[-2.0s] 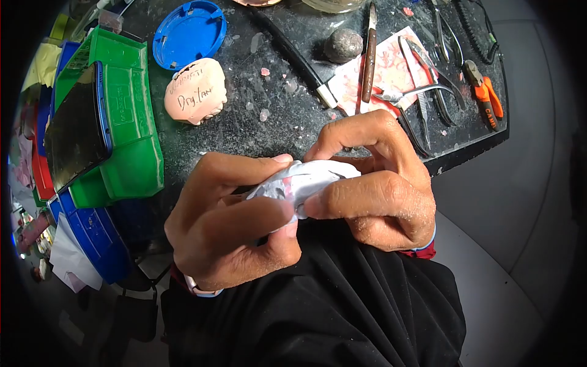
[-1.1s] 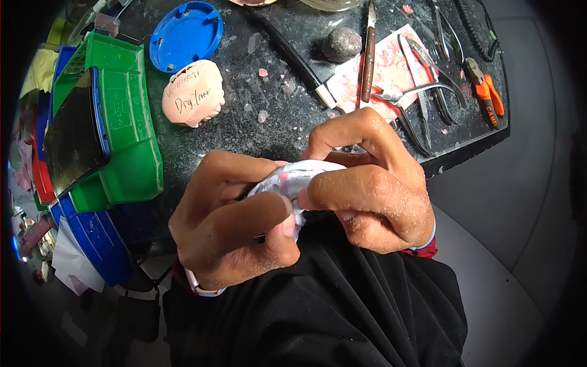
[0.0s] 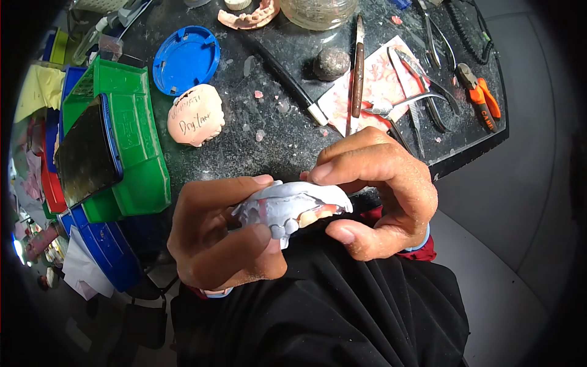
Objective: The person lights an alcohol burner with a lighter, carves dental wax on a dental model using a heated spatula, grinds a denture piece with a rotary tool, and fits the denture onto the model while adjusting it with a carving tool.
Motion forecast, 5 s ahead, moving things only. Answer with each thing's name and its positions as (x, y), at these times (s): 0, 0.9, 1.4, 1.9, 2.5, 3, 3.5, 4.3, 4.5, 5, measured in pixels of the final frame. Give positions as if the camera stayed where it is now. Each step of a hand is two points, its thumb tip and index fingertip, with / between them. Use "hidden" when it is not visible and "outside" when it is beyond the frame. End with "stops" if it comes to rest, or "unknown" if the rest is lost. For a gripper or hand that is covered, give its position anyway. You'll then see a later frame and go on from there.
white plaster dental model with wax denture: (289, 205) (275, 177) (281, 230) (287, 240) (301, 218) (309, 228) (313, 218) (313, 213) (304, 194) (234, 148)
left hand: (292, 243)/(263, 225) (255, 189)/(236, 165) (274, 221)/(274, 194) (285, 234)/(284, 205) (278, 236)/(280, 213) (311, 267)/(316, 252) (309, 255)/(311, 237) (301, 239)/(313, 238) (296, 223)/(297, 212) (217, 197)/(149, 169)
right hand: (329, 234)/(326, 168) (317, 201)/(308, 133) (329, 259)/(314, 241) (330, 250)/(325, 255) (330, 269)/(339, 200) (339, 255)/(328, 238) (342, 247)/(326, 237) (435, 242)/(430, 191) (478, 153)/(477, 130) (387, 92)/(371, 71)

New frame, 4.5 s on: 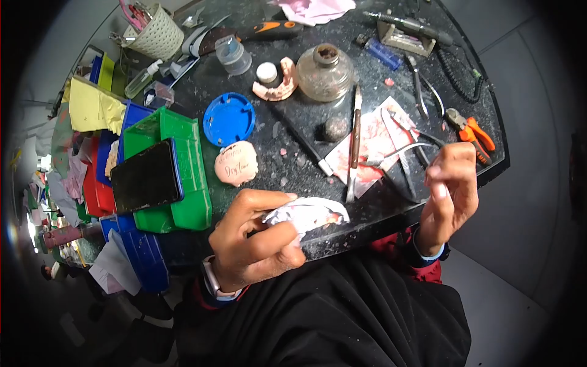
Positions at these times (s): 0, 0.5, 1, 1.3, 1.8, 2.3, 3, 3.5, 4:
white plaster dental model with wax denture: (304, 214) (268, 185) (254, 170) (254, 154) (254, 148) (257, 150) (261, 144) stops
wax spatula with wooden handle: (355, 139) (355, 144) (422, 135) (411, 25) (401, 37) (400, 40) (398, 48) stops
left hand: (299, 232)/(298, 221) (258, 207)/(232, 189) (250, 194)/(223, 184) (255, 174)/(232, 167) (255, 166)/(235, 162) (257, 167)/(239, 160) (260, 167)/(240, 152) (262, 169)/(245, 154) (260, 169)/(239, 151)
right hand: (431, 186)/(428, 169) (373, 148)/(361, 133) (407, 97)/(405, 88) (433, 31)/(415, 16) (411, 35)/(398, 23) (402, 39)/(398, 27) (393, 42)/(394, 33) stops

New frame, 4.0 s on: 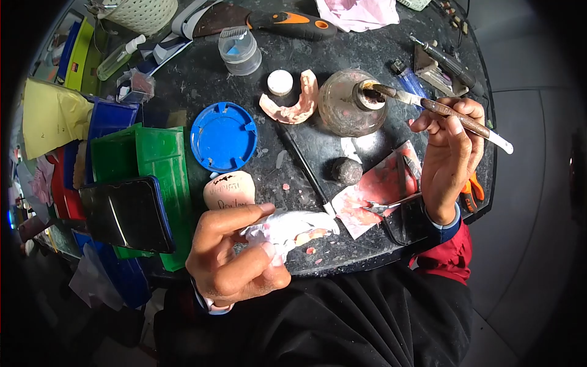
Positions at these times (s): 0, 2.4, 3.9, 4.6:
white plaster dental model with wax denture: (288, 229) (294, 240) stops
wax spatula with wooden handle: (447, 113) hidden hidden (488, 191)
left hand: (281, 250)/(262, 241) (286, 253)/(278, 261) (290, 254)/(276, 256) (281, 260)/(266, 251)

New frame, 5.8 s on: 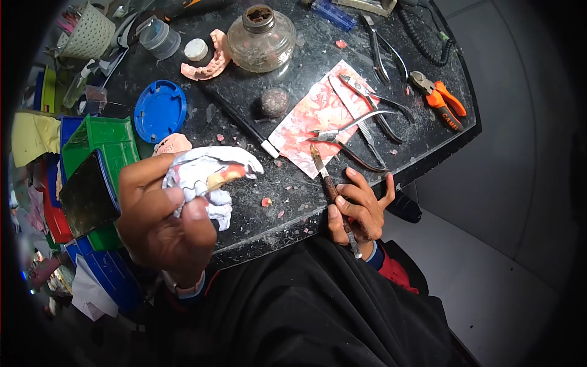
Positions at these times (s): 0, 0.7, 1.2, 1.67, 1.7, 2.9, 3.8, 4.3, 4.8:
white plaster dental model with wax denture: (209, 174) (210, 170) (203, 165) (188, 163) (185, 162) (178, 161) (170, 165) stops
wax spatula with wooden handle: (336, 198) (341, 197) (371, 183) outside outside outside (292, 82) (302, 70) (311, 79)
left hand: (197, 200)/(166, 183) (198, 195)/(170, 175) (195, 189)/(169, 173) (186, 189)/(159, 176) (184, 190)/(156, 176) (183, 188)/(154, 173) (182, 188)/(155, 178) (184, 189)/(157, 181) (181, 190)/(156, 183)
right hand: (333, 204)/(339, 202) (336, 203)/(344, 202) (373, 208)/(385, 193) outside outside outside (284, 145)/(291, 84) (287, 137)/(302, 65) (283, 170)/(277, 75)

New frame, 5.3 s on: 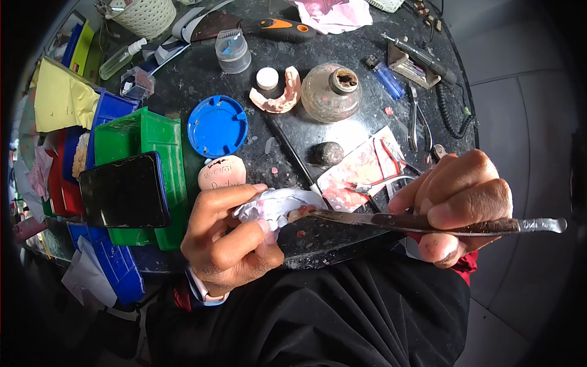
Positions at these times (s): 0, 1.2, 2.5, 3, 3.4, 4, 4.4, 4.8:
white plaster dental model with wax denture: (277, 206) (285, 219) (280, 213) (281, 211) (293, 208) (304, 208) (317, 211) (308, 215)
wax spatula with wooden handle: (436, 224) (369, 204) (348, 225) (350, 224) (374, 208) (410, 181) (405, 165) (407, 181)
left hand: (277, 226)/(265, 219) (275, 219)/(271, 200) (276, 224)/(272, 200) (277, 223)/(271, 199) (283, 241)/(284, 176) (274, 236)/(292, 168) (287, 237)/(291, 171) (269, 217)/(296, 175)
right hand: (407, 252)/(433, 212) (337, 244)/(348, 244) (335, 250)/(338, 249) (334, 246)/(338, 247) (347, 242)/(349, 238) (358, 219)/(371, 218) (357, 210)/(385, 196) (361, 237)/(388, 221)

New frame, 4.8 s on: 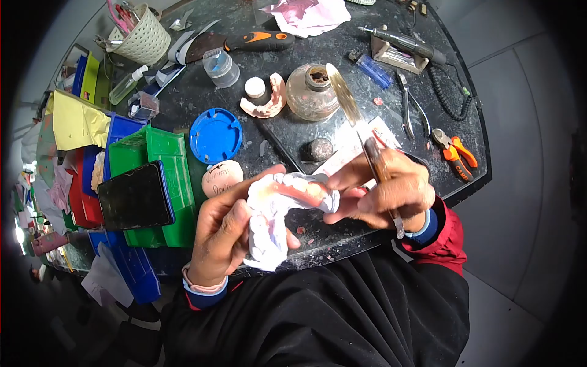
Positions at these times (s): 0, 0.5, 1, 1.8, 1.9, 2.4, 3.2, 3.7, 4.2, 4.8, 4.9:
white plaster dental model with wax denture: (280, 202) (286, 202) (283, 202) (277, 201) (276, 200) (271, 211) (285, 241) (286, 252) (295, 267) (304, 263) (310, 254)
wax spatula with wooden handle: (376, 161) (391, 205) (377, 210) (376, 183) (365, 184) (347, 196) (377, 208) (377, 200) (332, 210) (350, 195) (364, 181)
left hand: (242, 203)/(275, 169) (287, 227)/(294, 173) (289, 229)/(280, 164) (295, 232)/(281, 174) (295, 232)/(281, 174) (294, 238)/(283, 182) (263, 261)/(288, 209) (252, 230)/(293, 216) (229, 152)/(334, 199) (224, 155)/(327, 202) (217, 155)/(322, 191)
right hand: (337, 222)/(357, 203) (345, 254)/(355, 250) (336, 254)/(351, 252) (327, 259)/(349, 230) (325, 260)/(348, 225) (313, 255)/(330, 230) (327, 274)/(361, 246) (326, 270)/(356, 246) (322, 275)/(336, 236) (337, 263)/(348, 243) (345, 252)/(362, 235)

